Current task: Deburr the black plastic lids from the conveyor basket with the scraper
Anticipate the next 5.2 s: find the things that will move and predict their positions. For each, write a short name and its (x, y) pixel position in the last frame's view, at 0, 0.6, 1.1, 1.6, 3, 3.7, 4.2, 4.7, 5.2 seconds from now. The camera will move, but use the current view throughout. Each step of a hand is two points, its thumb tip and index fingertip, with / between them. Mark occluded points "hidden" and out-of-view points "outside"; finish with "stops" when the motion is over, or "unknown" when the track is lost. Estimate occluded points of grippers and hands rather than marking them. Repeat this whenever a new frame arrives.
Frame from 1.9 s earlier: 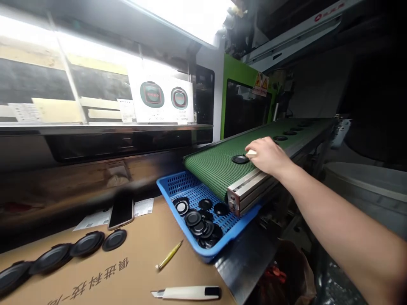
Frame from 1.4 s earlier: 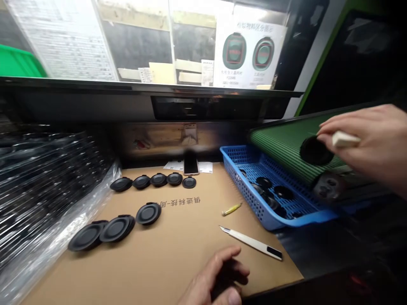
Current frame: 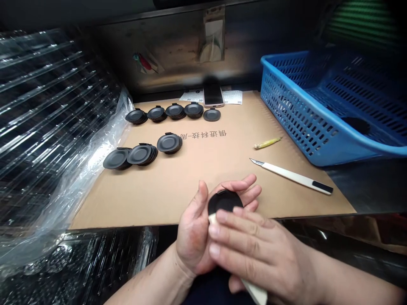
black plastic lid: (225, 206) (217, 209) (216, 204) (215, 203) (219, 213) (217, 212) (218, 213) (213, 207) (218, 208)
cream half-round scraper pad: (240, 264) (231, 260) (244, 248) (243, 244) (251, 208) (305, 220) (265, 252) (262, 253) (251, 268)
left hand: (207, 178)/(248, 188) (189, 173)/(233, 188) (186, 173)/(228, 194) (180, 175)/(225, 190) (211, 181)/(233, 175) (194, 177)/(241, 176) (213, 188)/(234, 190) (206, 180)/(217, 191) (209, 182)/(224, 193)
right hand: (234, 283)/(208, 248) (243, 280)/(218, 277) (226, 228)/(204, 217) (223, 231)/(205, 222) (240, 205)/(227, 188) (284, 218)/(276, 197) (252, 241)/(228, 223) (262, 235)/(237, 220) (239, 248)/(219, 238)

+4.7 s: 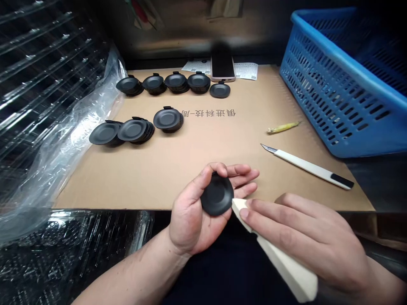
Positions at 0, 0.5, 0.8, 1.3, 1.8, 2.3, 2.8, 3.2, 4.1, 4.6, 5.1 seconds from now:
black plastic lid: (217, 195) (225, 198) (222, 205) (222, 203) (215, 203) (222, 198) (227, 200) (221, 202) (214, 195) (200, 173) (200, 161)
cream half-round scraper pad: (275, 252) (266, 271) (323, 263) (264, 266) (265, 264) (288, 240) (273, 271) (341, 244) (290, 192) (280, 195) (278, 194)
left hand: (212, 164)/(227, 178) (217, 166)/(235, 181) (200, 166)/(250, 175) (190, 164)/(245, 195) (201, 165)/(232, 190) (221, 174)/(247, 173) (219, 168)/(249, 165) (206, 167)/(248, 157) (246, 212)/(174, 119) (180, 149)/(229, 144) (159, 129)/(225, 126)
right hand: (274, 230)/(248, 213) (250, 245)/(226, 232) (304, 250)/(276, 219) (245, 240)/(221, 222) (247, 249)/(226, 237) (270, 230)/(248, 212) (263, 255)/(239, 239) (300, 236)/(297, 216) (273, 194)/(268, 175) (265, 196)/(257, 177) (266, 196)/(257, 178)

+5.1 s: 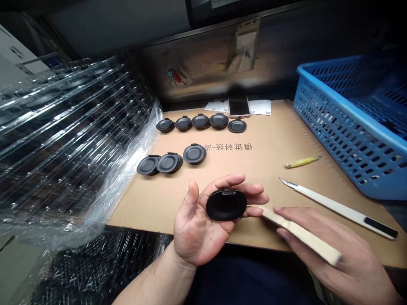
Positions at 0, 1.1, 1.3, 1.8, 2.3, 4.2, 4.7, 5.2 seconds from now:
black plastic lid: (226, 204) (239, 215) (248, 220) (249, 227) (243, 223) hidden hidden (219, 154)
black plastic lid: hidden hidden hidden hidden hidden (388, 125) outside (381, 156)
cream half-round scraper pad: (299, 235) (322, 283) (303, 290) (304, 258) (332, 235) hidden hidden (405, 275)
left hand: (196, 176)/(244, 177) (222, 187)/(262, 200) (241, 200)/(273, 209) (238, 197)/(268, 191) (250, 210)/(259, 197) outside/(395, 105) outside unknown
right hand: (286, 234)/(276, 216) (301, 268)/(277, 239) (289, 272)/(259, 244) (295, 252)/(276, 222) (300, 227)/(300, 205) unknown

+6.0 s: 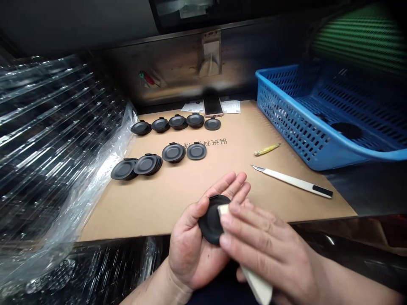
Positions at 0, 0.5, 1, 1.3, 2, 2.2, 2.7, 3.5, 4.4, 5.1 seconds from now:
black plastic lid: (215, 219) (219, 213) (220, 211) (219, 209) (221, 213) (221, 221) (226, 223) (213, 209) (229, 225) (219, 220)
cream half-round scraper pad: (248, 264) (248, 243) (234, 268) (234, 264) (251, 262) (258, 261) (267, 271) (254, 252) (266, 224) (265, 251)
left hand: (209, 196)/(235, 174) (215, 197)/(232, 191) (179, 184)/(233, 200) (179, 182)/(233, 196) (180, 186)/(232, 213) (180, 185)/(231, 211) (186, 186)/(240, 216) (200, 186)/(218, 199) (220, 196)/(241, 186) (216, 196)/(236, 181)
right hand: (249, 264)/(223, 238) (246, 269)/(221, 244) (236, 286)/(200, 264) (236, 281)/(203, 255) unknown

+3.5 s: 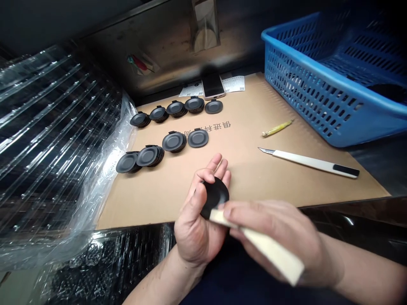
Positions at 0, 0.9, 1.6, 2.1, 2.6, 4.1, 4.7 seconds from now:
black plastic lid: (214, 198) (232, 214) (221, 209) (216, 223) (206, 199) (225, 201) (228, 201)
cream half-round scraper pad: (258, 242) (272, 211) (271, 240) (288, 252) (276, 190) (237, 172) (237, 173)
left hand: (197, 175)/(217, 187) (219, 184)/(244, 171) (215, 185)/(237, 166) (217, 210)/(244, 174) (188, 173)/(217, 168) (207, 187)/(227, 179) (212, 188)/(227, 178)
right hand: (240, 230)/(222, 213) (257, 212)/(241, 196) (256, 230)/(237, 214) (272, 232)/(241, 216) (269, 199)/(253, 177) (234, 189)/(218, 182) (238, 192)/(223, 184)

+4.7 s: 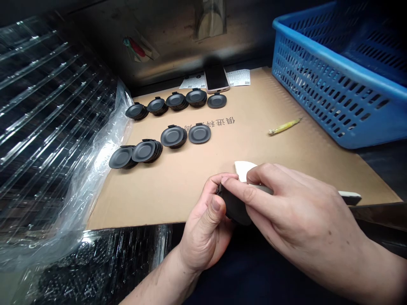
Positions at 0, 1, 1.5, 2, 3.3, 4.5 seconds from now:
black plastic lid: (236, 204) (219, 202) (223, 204) (225, 206) (209, 196) (216, 195)
cream half-round scraper pad: (246, 173) (255, 179) (253, 179) (253, 179) (254, 187) (254, 188)
left hand: (220, 190)/(234, 179) (229, 207)/(220, 174) (222, 200)/(228, 182) (219, 196)/(230, 191) (226, 210)/(205, 165) (193, 171)/(228, 158)
right hand: (248, 195)/(229, 185) (260, 211)/(238, 204) (255, 211)/(226, 204) (255, 209)/(231, 215) (268, 189)/(246, 178) (263, 195)/(250, 180)

